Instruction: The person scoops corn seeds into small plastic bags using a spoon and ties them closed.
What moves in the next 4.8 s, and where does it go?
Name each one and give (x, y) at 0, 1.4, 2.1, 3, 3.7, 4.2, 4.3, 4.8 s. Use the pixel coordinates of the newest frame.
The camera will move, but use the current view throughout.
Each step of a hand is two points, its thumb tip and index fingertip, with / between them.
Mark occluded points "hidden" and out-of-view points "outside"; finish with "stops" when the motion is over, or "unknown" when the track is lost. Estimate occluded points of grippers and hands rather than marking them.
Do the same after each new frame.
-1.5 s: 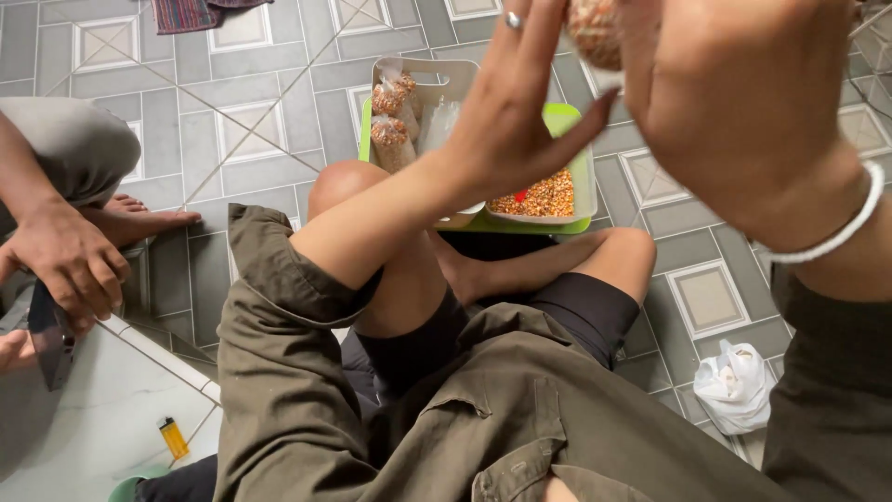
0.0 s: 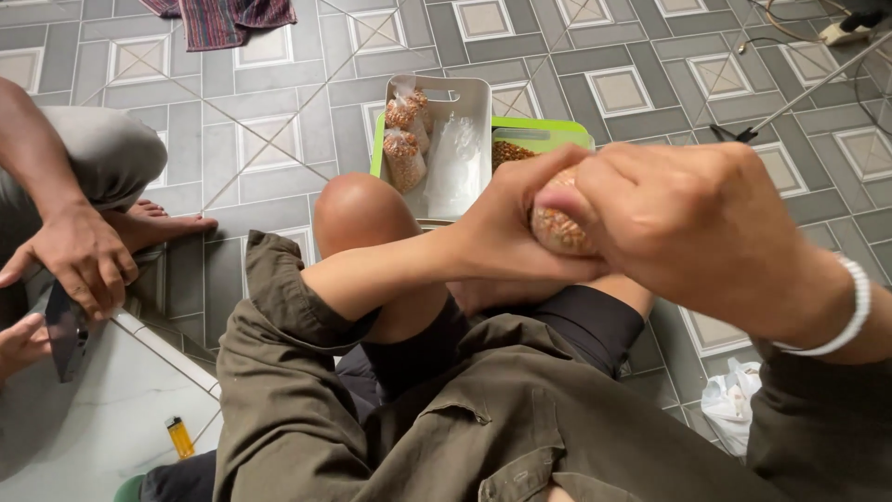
small plastic bag filled with corn seeds: (563, 216) (539, 229) (530, 193) (545, 217) (609, 199) (582, 206) (590, 187) (600, 171)
left hand: (594, 273)/(599, 177) (586, 179)/(596, 194) (549, 161)/(556, 153) (564, 186)/(576, 173) (570, 208)/(597, 180) (609, 264)/(605, 137) (596, 236)/(591, 119) (618, 268)/(585, 130)
right hand: (571, 180)/(607, 199) (558, 162)/(634, 165) (514, 242)/(533, 170) (574, 167)/(577, 161) (629, 152)/(632, 151) (604, 196)/(607, 189) (624, 183)/(632, 180) (602, 147)/(603, 144)

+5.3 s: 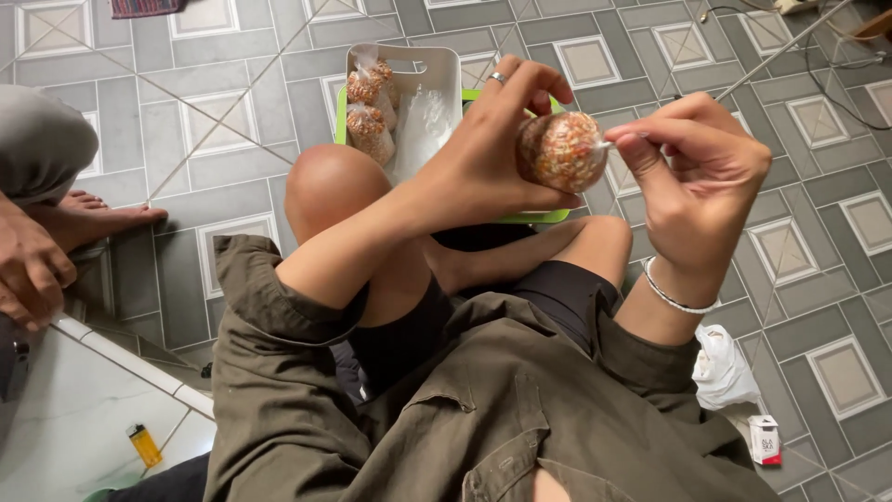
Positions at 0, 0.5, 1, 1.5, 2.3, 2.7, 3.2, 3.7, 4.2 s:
small plastic bag filled with corn seeds: (563, 152) (576, 194) (556, 151) (538, 207) (536, 207) (528, 193) (531, 190) (531, 186) (519, 173)
left hand: (567, 204)/(569, 102) (536, 159)/(565, 134) (594, 196)/(579, 104) (572, 183)/(566, 140) (569, 210)/(565, 159) (569, 209)/(552, 176) (548, 173)/(543, 172) (547, 166)/(530, 167) (528, 156)/(524, 144)
right hand: (610, 133)/(615, 131) (584, 122)/(586, 120) (585, 120)/(587, 114) (574, 133)/(587, 133) (579, 137)/(588, 136) (570, 150)/(569, 152) (563, 146)/(571, 145) (547, 153)/(566, 151) (537, 164)/(542, 155)

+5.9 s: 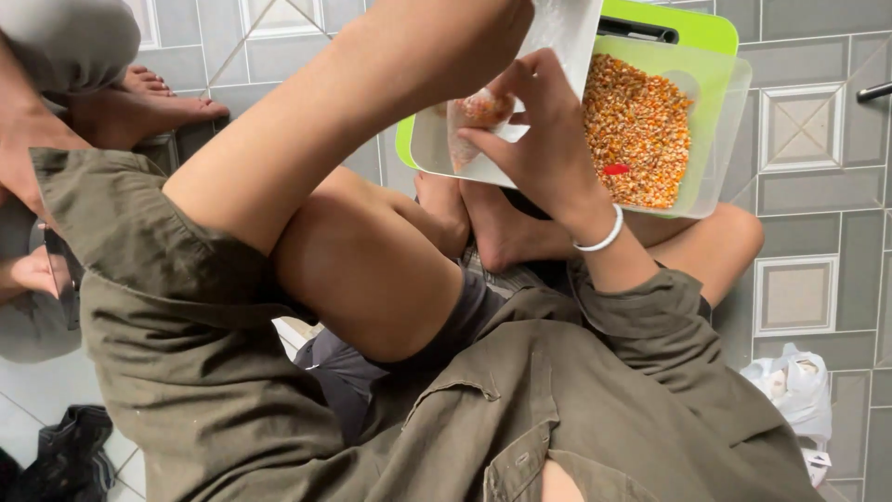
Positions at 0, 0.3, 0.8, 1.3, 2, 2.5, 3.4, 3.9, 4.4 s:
small plastic bag filled with corn seeds: (477, 119) (449, 128) (444, 118) (440, 124) stops
empty clear plastic bag: hidden hidden hidden (519, 61) (519, 61) (504, 69) (664, 75) (708, 37) (718, 33)
left hand: (519, 29)/(517, 4) (464, 73)/(466, 40) (443, 78)/(445, 66) (433, 36)/(429, 35) (388, 41)/(378, 63) (387, 42)/(387, 55) (564, 80)/(568, 77) (615, 91)/outside (632, 56)/(637, 47)
right hand: (465, 137)/(487, 84) (440, 150)/(453, 104) (451, 147)/(450, 96) (488, 134)/(495, 108) (487, 131)/(487, 113) (486, 121)/(489, 118) (707, 66)/(736, 28) (694, 76)/(758, 38) (703, 80)/(731, 49)

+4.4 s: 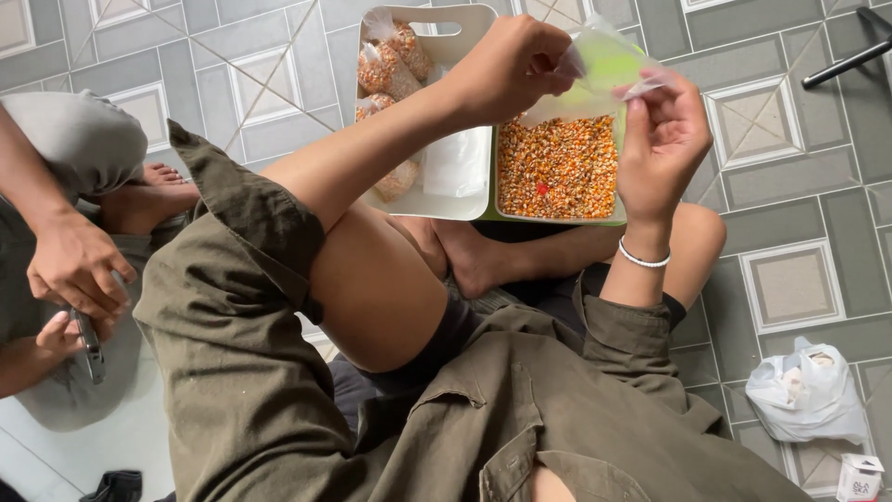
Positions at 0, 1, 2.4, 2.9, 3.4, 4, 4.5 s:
empty clear plastic bag: (599, 70) (601, 90) (583, 73) (576, 98) (575, 107) (570, 93) (538, 122)
left hand: (563, 90)/(565, 82) (575, 64)/(596, 4) (547, 52)/(544, 26) (577, 70)/(572, 66) (561, 101)/(575, 95) (567, 67)/(566, 65) (536, 63)/(543, 45)
right hand: (629, 100)/(642, 72) (602, 115)/(617, 89) (652, 95)/(640, 95) (593, 113)/(613, 83) (595, 106)/(597, 101) (607, 95)/(613, 90) (589, 100)/(575, 94)

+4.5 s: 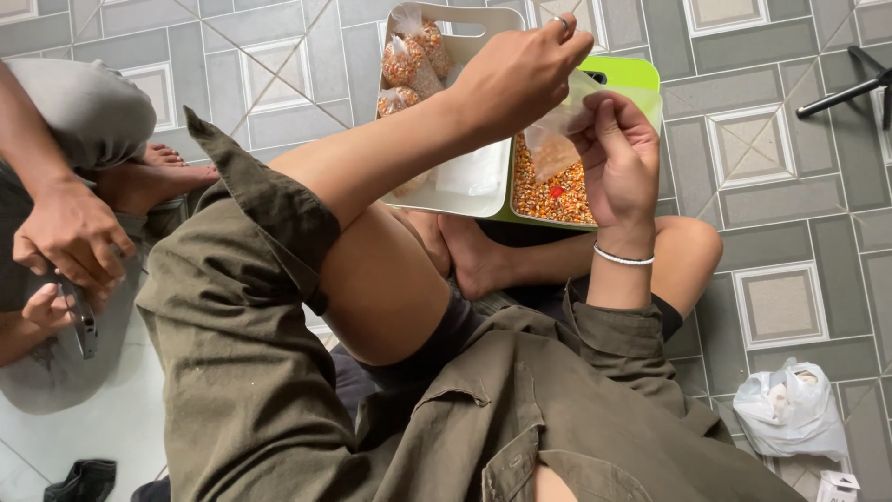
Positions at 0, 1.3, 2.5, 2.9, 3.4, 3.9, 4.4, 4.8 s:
empty clear plastic bag: (560, 125) (587, 109) (581, 58) (623, 37) (617, 32) (619, 33) (555, 115) (537, 110)
left hand: (554, 67)/(564, 50) (586, 118)/(595, 86) (562, 75)/(559, 71) (573, 67)/(591, 37) (552, 66)/(560, 56) (557, 66)/(552, 63) (578, 89)/(619, 31) (550, 63)/(550, 61)
right hand: (605, 108)/(592, 102) (606, 131)/(608, 91) (602, 106)/(609, 102) (609, 93)/(612, 111) (615, 83)/(614, 101) (623, 82)/(640, 99) (582, 95)/(582, 98) (581, 99)/(590, 107)

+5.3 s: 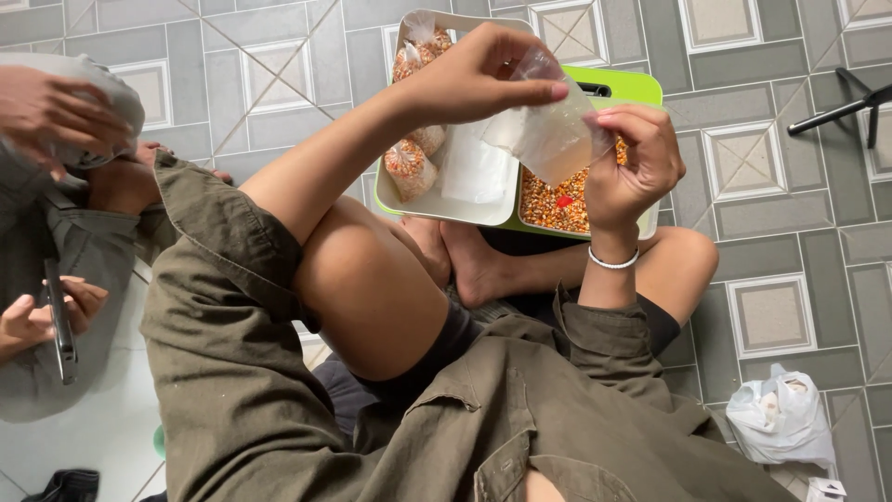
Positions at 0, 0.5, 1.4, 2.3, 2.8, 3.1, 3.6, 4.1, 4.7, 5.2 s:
empty clear plastic bag: (546, 123) (562, 64) (575, 75) (559, 95) (563, 102) (551, 105) (537, 123) (556, 105) (562, 93) (564, 104)
left hand: (560, 98)/(557, 95) (546, 108)/(545, 81) (532, 123)/(548, 84) (543, 116)/(542, 95) (513, 135)/(534, 97) (542, 107)/(552, 82) (556, 93)/(557, 89) (536, 144)/(542, 89) (514, 126)/(529, 103) (523, 125)/(538, 114)
right hand: (586, 112)/(597, 122) (568, 130)/(587, 113) (577, 131)/(593, 131) (586, 121)/(584, 115) (578, 127)/(609, 92) (570, 129)/(600, 92) (579, 121)/(577, 109) (599, 119)/(596, 109) (609, 124)/(611, 108) (595, 128)/(602, 118)

